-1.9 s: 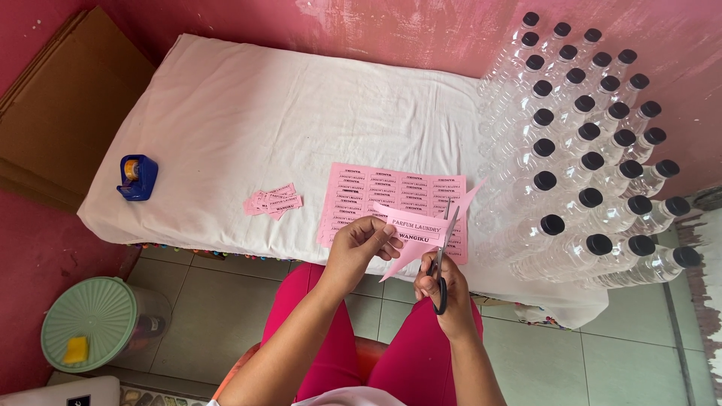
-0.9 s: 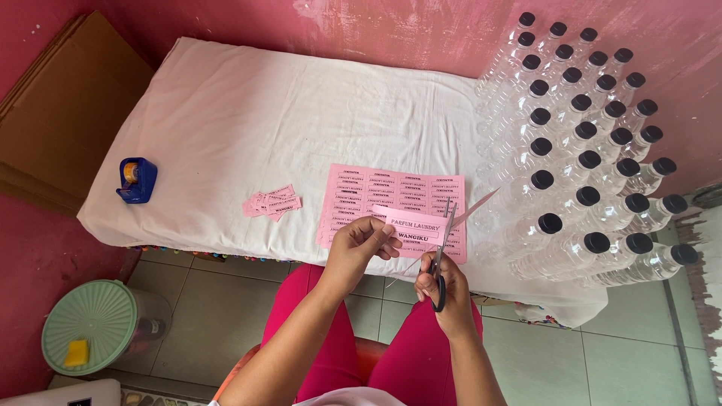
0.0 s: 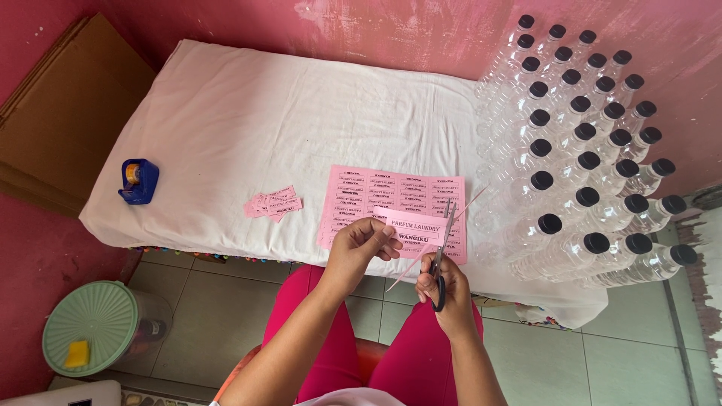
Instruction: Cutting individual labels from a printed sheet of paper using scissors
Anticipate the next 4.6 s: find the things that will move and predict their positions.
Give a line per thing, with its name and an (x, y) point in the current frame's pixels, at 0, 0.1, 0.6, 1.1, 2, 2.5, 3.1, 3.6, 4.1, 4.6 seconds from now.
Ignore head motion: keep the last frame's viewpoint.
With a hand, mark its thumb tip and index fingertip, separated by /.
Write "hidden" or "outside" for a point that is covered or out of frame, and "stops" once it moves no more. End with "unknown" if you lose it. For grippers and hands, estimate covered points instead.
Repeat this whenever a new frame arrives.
black-handled scissors: (439, 261) (439, 260) (439, 260) (439, 260) (429, 265) (424, 269) (429, 270) stops
partly cut pink label sheet: (422, 245) (422, 244) (422, 245) (420, 243) (402, 227) (434, 257) (424, 253) stops
single pink printed label: (415, 230) (415, 230) (415, 230) (415, 230) (408, 219) (420, 207) (427, 215) stops
left hand: (389, 228)/(394, 237) (389, 228)/(394, 237) (389, 228)/(394, 237) (389, 227)/(394, 237) (414, 234)/(412, 232) (416, 221)/(410, 219) (420, 228)/(415, 219) stops
right hand: (421, 273)/(423, 273) (422, 272)/(423, 273) (421, 273)/(422, 273) (420, 273)/(423, 274) (409, 276)/(413, 275) (406, 287)/(410, 283) (413, 287)/(412, 282) stops

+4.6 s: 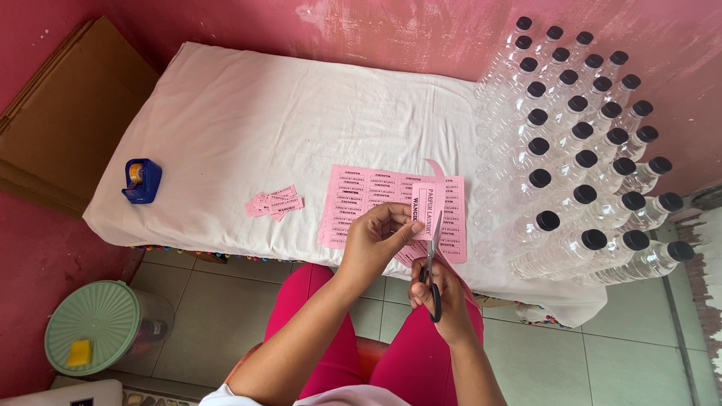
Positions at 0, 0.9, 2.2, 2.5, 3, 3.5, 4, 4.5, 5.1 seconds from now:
left hand: (419, 226)/(416, 215) (420, 237)/(411, 200) stops

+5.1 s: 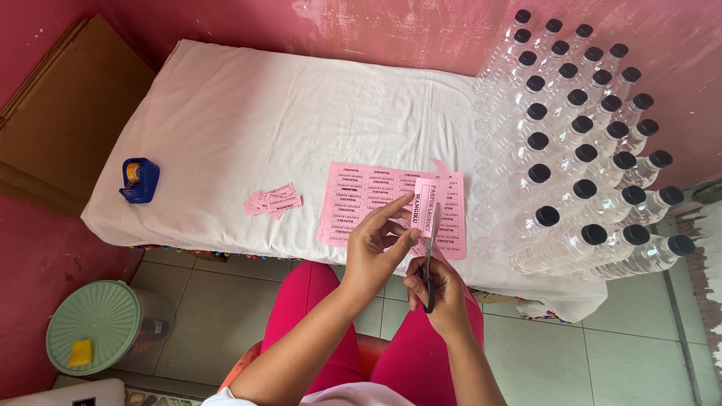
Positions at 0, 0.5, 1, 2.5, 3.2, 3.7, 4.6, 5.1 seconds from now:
partly cut pink label sheet: (419, 247) (417, 246) (416, 244) (414, 240) (414, 239) (413, 239) (406, 236) (407, 234)
single pink printed label: (426, 206) (426, 206) (425, 205) (425, 204) (425, 205) (427, 210) (431, 223) (433, 223)
left hand: (419, 232)/(410, 196) (417, 231)/(408, 195) (416, 230)/(407, 195) (416, 229)/(407, 195) (416, 230)/(408, 196) (418, 235)/(410, 200) (424, 247)/(418, 212) (426, 249)/(420, 212)

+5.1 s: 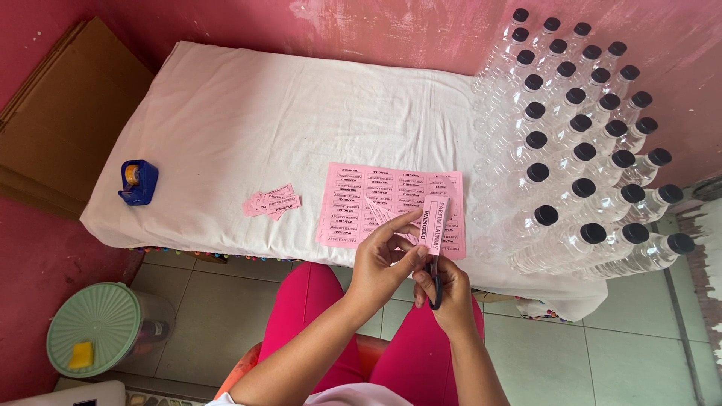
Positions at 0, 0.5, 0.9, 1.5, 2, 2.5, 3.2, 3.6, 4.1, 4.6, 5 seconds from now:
black-handled scissors: (435, 259) (435, 258) (433, 256) (434, 252) (431, 246) (436, 249) (453, 243) (462, 241) (436, 236) (427, 243) (428, 244)
partly cut pink label sheet: (406, 235) (405, 234) (404, 238) (408, 238) (414, 228) (424, 226) (422, 230) (419, 238) (394, 221) stops
single pink printed label: (432, 223) (430, 222) (429, 220) (430, 215) (427, 208) (430, 214) (448, 205) (461, 205) (433, 202) (423, 209) (425, 212)
left hand: (425, 249)/(419, 212) (422, 249)/(415, 211) (423, 247)/(416, 209) (421, 242)/(415, 206) (418, 234)/(412, 198) (419, 241)/(413, 203) (413, 215)/(411, 185) (400, 231)/(378, 206) (366, 223)/(349, 197) (419, 222)/(415, 221) (419, 228)/(416, 229)
right hand: (416, 270)/(416, 272) (411, 269)/(412, 272) (412, 266)/(413, 268) (411, 263)/(413, 263) (410, 255)/(412, 255) (409, 264)/(412, 263) (429, 252)/(430, 254) (441, 248)/(444, 249) (420, 241)/(422, 244) (410, 250)/(412, 251) (411, 248)/(413, 251)

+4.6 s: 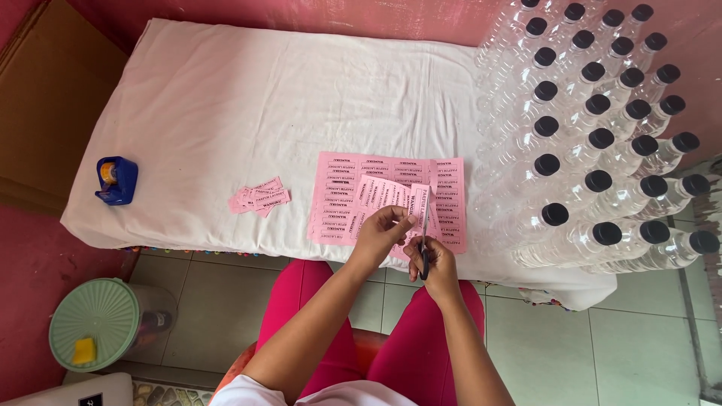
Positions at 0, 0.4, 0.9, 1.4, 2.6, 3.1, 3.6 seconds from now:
partly cut pink label sheet: (390, 214) (392, 215) (392, 215) (394, 217) (399, 220) (399, 221) (406, 220)
single pink printed label: (419, 208) (421, 210) (423, 211) (419, 211) (265, 203) stops
left hand: (415, 219)/(412, 216) (416, 225)/(412, 225) (417, 232)/(414, 224) (414, 229)/(411, 221) (280, 215)/(275, 210) (355, 227)/(347, 206) (367, 208)/(362, 206)
right hand: (406, 247)/(409, 249) (408, 246)/(410, 248) (409, 245)/(412, 245) (408, 243)/(412, 244) (418, 261)/(431, 245) stops

